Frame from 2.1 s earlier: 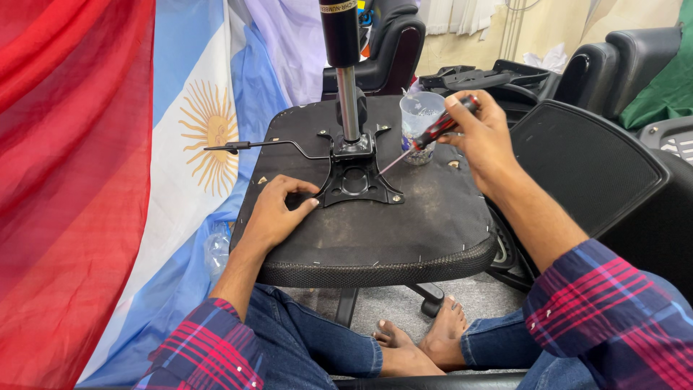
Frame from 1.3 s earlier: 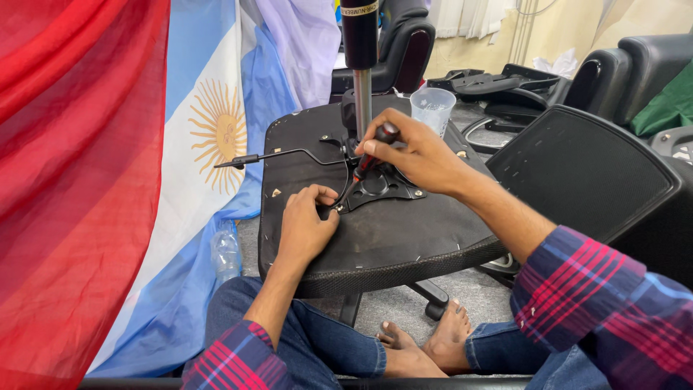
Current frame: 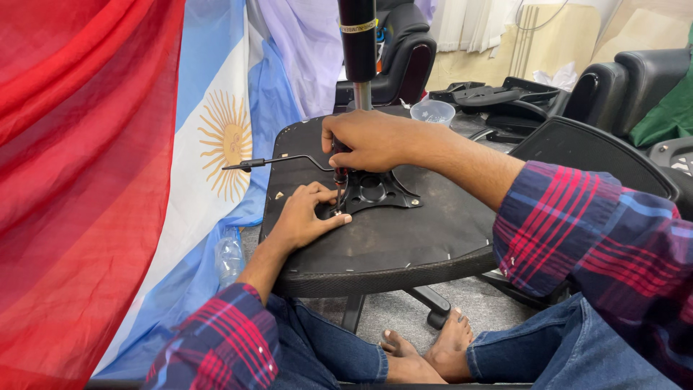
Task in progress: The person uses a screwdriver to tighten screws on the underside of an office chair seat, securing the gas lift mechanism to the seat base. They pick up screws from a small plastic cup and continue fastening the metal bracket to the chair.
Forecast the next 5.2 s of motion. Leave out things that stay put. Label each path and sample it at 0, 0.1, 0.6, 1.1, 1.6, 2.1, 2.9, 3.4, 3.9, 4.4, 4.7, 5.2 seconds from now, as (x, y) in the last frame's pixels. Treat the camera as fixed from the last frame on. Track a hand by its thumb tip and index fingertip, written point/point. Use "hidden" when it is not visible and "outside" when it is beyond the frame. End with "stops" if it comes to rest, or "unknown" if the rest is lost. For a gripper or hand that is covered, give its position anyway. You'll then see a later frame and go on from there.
red and black screwdriver: (341, 171) (338, 172) (323, 162) (326, 156) (347, 163) (371, 164) (412, 160) (413, 162) (400, 159) (410, 162) (425, 161) (438, 161)
black office chair seat with gas lift: (374, 198) (369, 198) (354, 202) (356, 193) (366, 195) (384, 192) (377, 195) (369, 192) (365, 191) (372, 195) (374, 193) (368, 191)
left hand: (345, 219)/(342, 195) (340, 218)/(337, 194) (337, 186)/(318, 153) (348, 205)/(315, 175) (361, 216)/(325, 189) (380, 221)/(349, 196) (400, 228)/(392, 201) (405, 220)/(400, 190) (356, 187)/(365, 165) (357, 206)/(348, 184) (353, 187)/(358, 194) (362, 184)/(372, 191)
right hand: (332, 165)/(334, 147) (329, 163)/(334, 146) (328, 156)/(318, 135) (331, 156)/(323, 138) (354, 162)/(350, 147) (378, 165)/(373, 149) (423, 158)/(413, 142) (404, 153)/(421, 145) (387, 151)/(397, 142) (404, 150)/(408, 145) (413, 146)/(422, 149) (430, 152)/(445, 146)

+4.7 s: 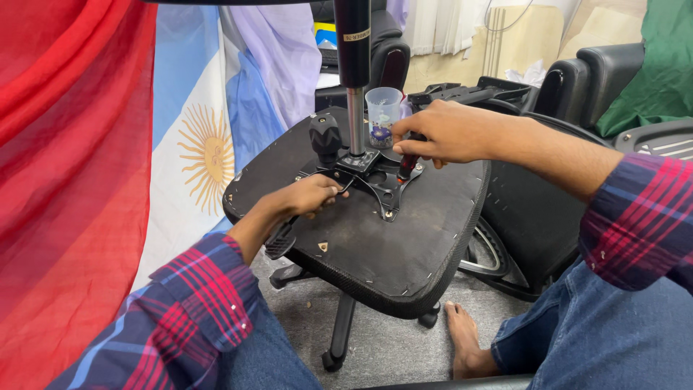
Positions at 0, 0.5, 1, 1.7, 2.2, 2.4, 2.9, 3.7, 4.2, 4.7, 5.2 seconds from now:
red and black screwdriver: (408, 164) (421, 163) (418, 161) (421, 160) (420, 158) (423, 158) (420, 156) (427, 155) (424, 150) (416, 156) (421, 158)
left hand: (338, 193)/(343, 200) (347, 190)/(358, 196) (361, 229)/(340, 222) (390, 248)/(330, 232) (391, 261)/(337, 229) (387, 250)/(336, 229) (383, 235)/(334, 219) (400, 208)/(400, 193) (407, 209)/(405, 193) stops
right hand: (396, 150)/(404, 152) (413, 155)/(426, 148) (429, 161)/(417, 148) (423, 158)/(424, 147) (422, 157)/(423, 144) (428, 156)/(425, 142) (422, 155)/(416, 135) (427, 157)/(428, 134) (414, 133)/(426, 134) (409, 153)/(413, 133) (409, 150)/(421, 144)

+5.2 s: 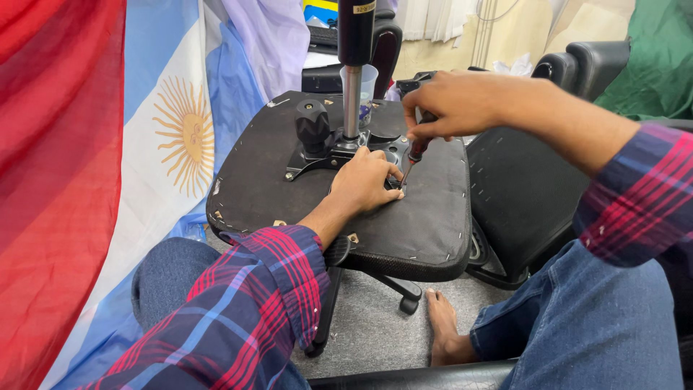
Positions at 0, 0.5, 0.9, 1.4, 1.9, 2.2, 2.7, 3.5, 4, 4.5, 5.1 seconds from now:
red and black screwdriver: (419, 145) (406, 145) (408, 143) (411, 145) (407, 146) (406, 137) (416, 133) (418, 144) (413, 148) (407, 151) (406, 148)
left hand: (401, 199)/(399, 183) (399, 200)/(395, 182) (398, 199)/(395, 177) (397, 200)/(394, 179) (397, 200)/(395, 179) (395, 186)/(395, 158) (435, 110)/(422, 95) (437, 103)/(444, 118) (435, 109)/(439, 112) (428, 111)/(428, 110) (422, 107)/(429, 107)
right hand: (407, 137)/(419, 131) (403, 141)/(407, 130) (404, 140)/(393, 114) (407, 139)/(407, 116) (401, 142)/(407, 128) (395, 123)/(403, 110) (400, 137)/(403, 119) (406, 201)/(405, 189) (399, 199)/(404, 183) (396, 200)/(401, 186) (398, 200)/(399, 190)

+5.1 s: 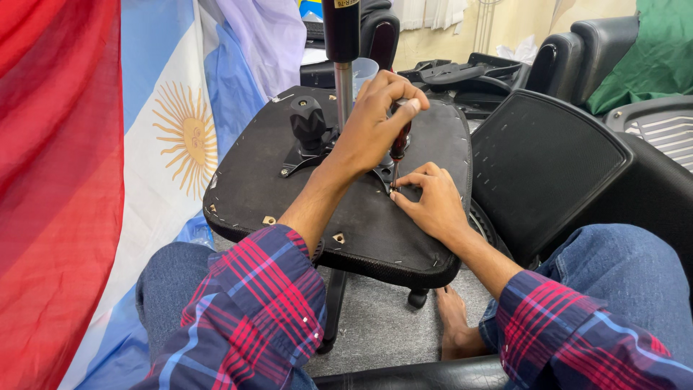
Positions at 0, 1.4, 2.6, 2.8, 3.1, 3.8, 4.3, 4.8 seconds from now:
red and black screwdriver: (400, 144) (394, 139) (393, 144) (395, 143) (394, 137) (406, 123) (394, 152) (397, 139)
left hand: (415, 102)/(423, 101) (405, 101)/(425, 101) (409, 114)/(422, 97) (414, 117)/(425, 100) (393, 112)/(417, 88) (403, 122)/(427, 101) (403, 103)/(425, 95) (417, 95)/(420, 102)

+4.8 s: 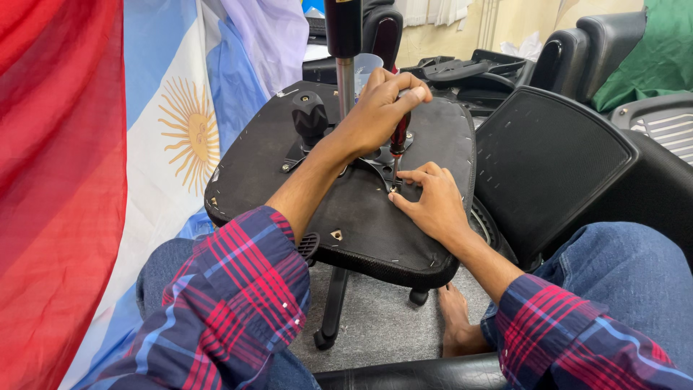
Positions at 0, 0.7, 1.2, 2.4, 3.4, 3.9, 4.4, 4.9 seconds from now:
left hand: (419, 93)/(423, 100) (428, 101)/(432, 102) (423, 107)/(444, 93) (416, 104)/(418, 82) (374, 188)/(381, 177) (372, 186)/(382, 178) (365, 163)/(369, 143) (327, 162)/(327, 166)
right hand: (392, 197)/(396, 176) (385, 200)/(398, 176) (386, 198)/(398, 178) (391, 176)/(390, 165) (405, 120)/(401, 111) (392, 134)/(394, 123) (395, 133)/(405, 119) (410, 135)/(401, 119)

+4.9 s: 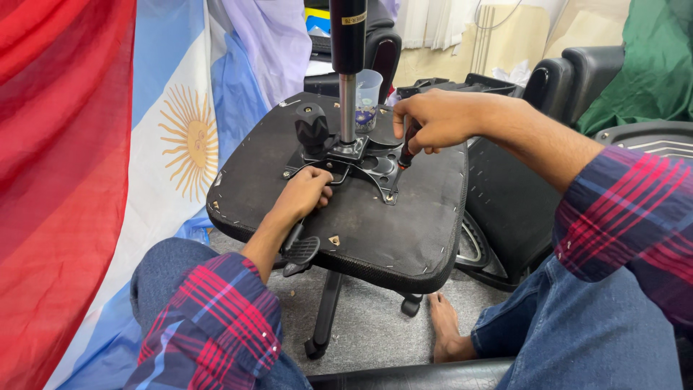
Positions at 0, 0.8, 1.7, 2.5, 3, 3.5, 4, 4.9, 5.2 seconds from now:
red and black screwdriver: (407, 152) (442, 151) (446, 165) (448, 170) (453, 177) (444, 167) (418, 152) (402, 151) (394, 165)
black office chair seat with gas lift: (341, 185) (341, 187) (340, 186) (341, 183) (343, 184) (338, 180) (337, 179) (339, 196) (347, 209)
left hand: (330, 174)/(329, 178) (335, 176)/(330, 192) (335, 175)/(330, 194) (333, 174)/(328, 187) (331, 175)/(328, 190) (330, 170)/(327, 187) (328, 171)/(326, 187) (325, 177)/(319, 197) (312, 191)/(302, 210)
right hand: (413, 151)/(404, 136) (454, 132)/(454, 145) (450, 167)/(457, 165) (453, 168)/(458, 166) (459, 177)/(468, 172) (454, 178)/(459, 169) (421, 157)/(426, 142) (401, 153)/(396, 131) (391, 163)/(393, 149)

